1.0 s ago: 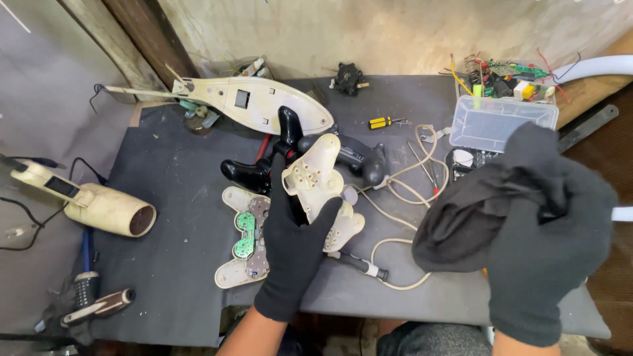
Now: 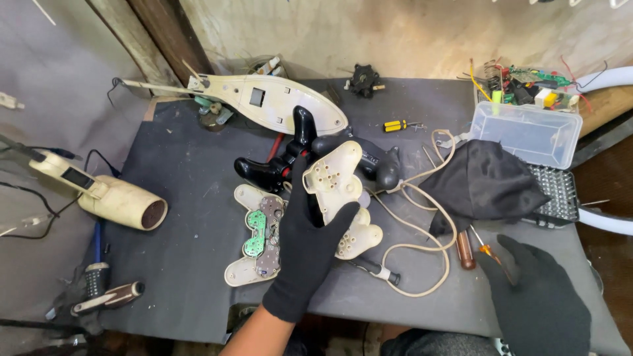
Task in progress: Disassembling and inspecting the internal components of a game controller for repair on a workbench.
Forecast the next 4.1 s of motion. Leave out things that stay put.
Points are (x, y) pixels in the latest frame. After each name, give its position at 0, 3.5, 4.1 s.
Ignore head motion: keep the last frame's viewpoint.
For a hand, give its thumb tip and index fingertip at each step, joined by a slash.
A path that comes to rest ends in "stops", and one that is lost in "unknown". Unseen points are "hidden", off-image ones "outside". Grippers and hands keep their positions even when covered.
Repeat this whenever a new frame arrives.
left hand: (352, 208)/(302, 154) (348, 210)/(301, 157) (328, 203)/(300, 157)

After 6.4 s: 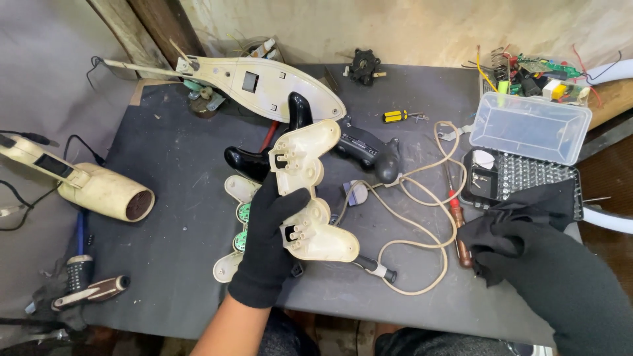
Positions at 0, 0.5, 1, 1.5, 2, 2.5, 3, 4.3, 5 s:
cream controller shell half: (309, 193) (311, 191) (321, 189) (329, 180) (326, 229) (319, 221) (325, 218) (345, 176) (328, 184)
left hand: (302, 190)/(309, 163) (306, 198)/(303, 154) (306, 188)/(262, 136) (328, 213)/(326, 200) (339, 241)/(313, 187) (316, 230)/(303, 182) (325, 221)/(308, 173) (333, 229)/(328, 223) (326, 223)/(317, 216)
right hand: (483, 254)/(481, 248) (442, 218)/(441, 203) (338, 219)/(341, 194) (357, 218)/(356, 210) (341, 266)/(358, 291) (357, 289)/(352, 289) (365, 289)/(357, 288) (375, 229)/(393, 261) (364, 235)/(389, 274)

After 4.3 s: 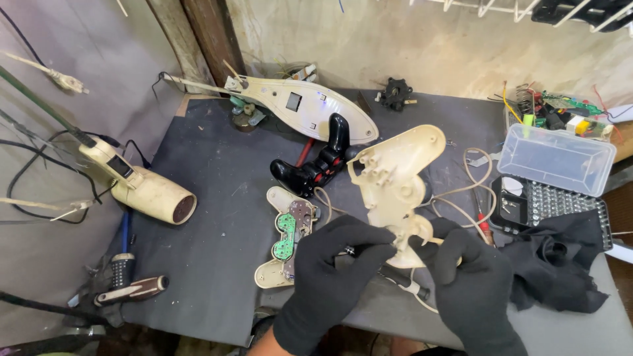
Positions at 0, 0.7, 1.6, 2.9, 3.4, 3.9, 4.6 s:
cream controller shell half: (398, 198) (384, 204) (376, 211) (382, 203) (373, 209) (372, 214) (363, 218)
left hand: (388, 246)/(387, 241) (385, 241)/(379, 233) (376, 235)/(372, 234) (368, 228)/(372, 230) (374, 233)/(381, 225) (369, 240)/(372, 235) (355, 224)/(357, 216)
right hand: (421, 249)/(441, 280) (414, 254)/(442, 292) (409, 263)/(426, 297) (426, 284)/(395, 287) (415, 274)/(413, 297) (414, 285)/(425, 302) (397, 270)/(398, 275)

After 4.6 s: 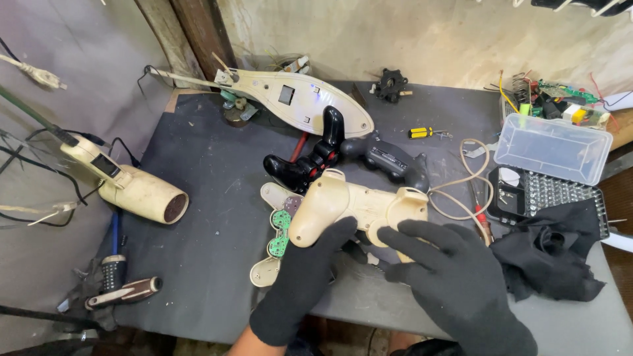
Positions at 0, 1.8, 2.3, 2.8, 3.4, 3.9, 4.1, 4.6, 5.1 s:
cream controller shell half: (358, 212) (324, 196) (326, 200) (330, 204) (331, 205) (325, 205) (332, 205) (333, 212) (324, 206)
grey and white precision screwdriver: (374, 259) hidden hidden (409, 261) (410, 259) (408, 257) (411, 257) (420, 264) (404, 266)
left hand: (350, 218)/(352, 210) (324, 212)/(306, 177) (330, 219)/(312, 185) (334, 224)/(311, 198) (339, 225)/(318, 197) (335, 226)/(304, 200) (336, 226)/(316, 201) (338, 228)/(321, 212) (327, 221)/(316, 212)

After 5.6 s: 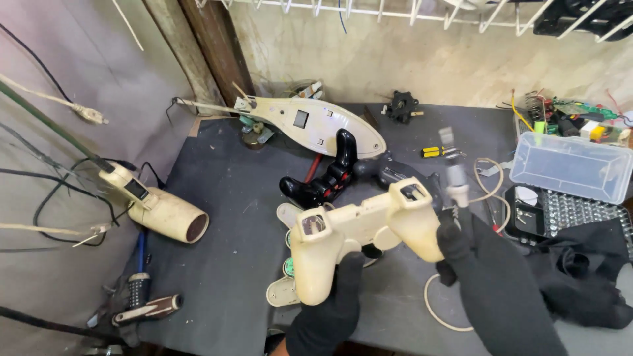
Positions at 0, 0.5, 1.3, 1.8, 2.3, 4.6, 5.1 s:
cream controller shell half: (362, 229) (386, 229) (386, 250) (390, 239) (393, 269) (402, 296) (407, 296)
grey and white precision screwdriver: (458, 193) (490, 183) (452, 198) (486, 190) (485, 211) hidden hidden
left hand: (352, 250)/(320, 214) (359, 239)/(359, 215) (384, 256)/(393, 261) (388, 255)/(391, 243) (362, 271)/(370, 236) (379, 300)/(379, 274) (381, 287)/(383, 267)
right hand: (452, 218)/(446, 254) (426, 226)/(465, 245) (412, 240)/(443, 246) (421, 231)/(447, 238) (475, 286)/(440, 261) unknown

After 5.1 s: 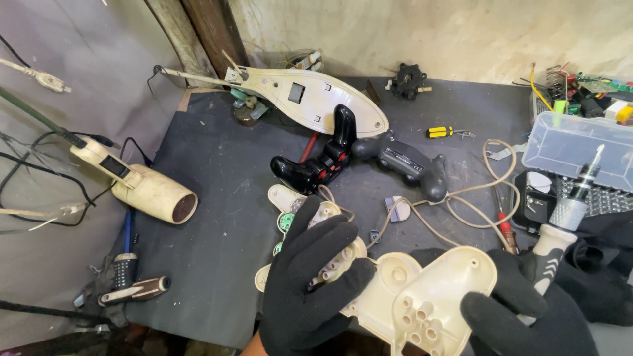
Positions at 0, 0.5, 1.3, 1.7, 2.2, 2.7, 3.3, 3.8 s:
cream controller shell half: (396, 295) (382, 259) (325, 199) (334, 201) (347, 205) (351, 207) (357, 207) (363, 205)
grey and white precision screwdriver: hidden (486, 234) (411, 256) (414, 258) (416, 266) (417, 272) (421, 273) (425, 277)
left hand: (367, 283)/(370, 263) (350, 254)/(355, 230) (343, 226)/(339, 209) (347, 226)/(343, 209) (354, 226)/(347, 211) (360, 229)/(349, 211) (362, 232)/(354, 218) (364, 233)/(357, 222)

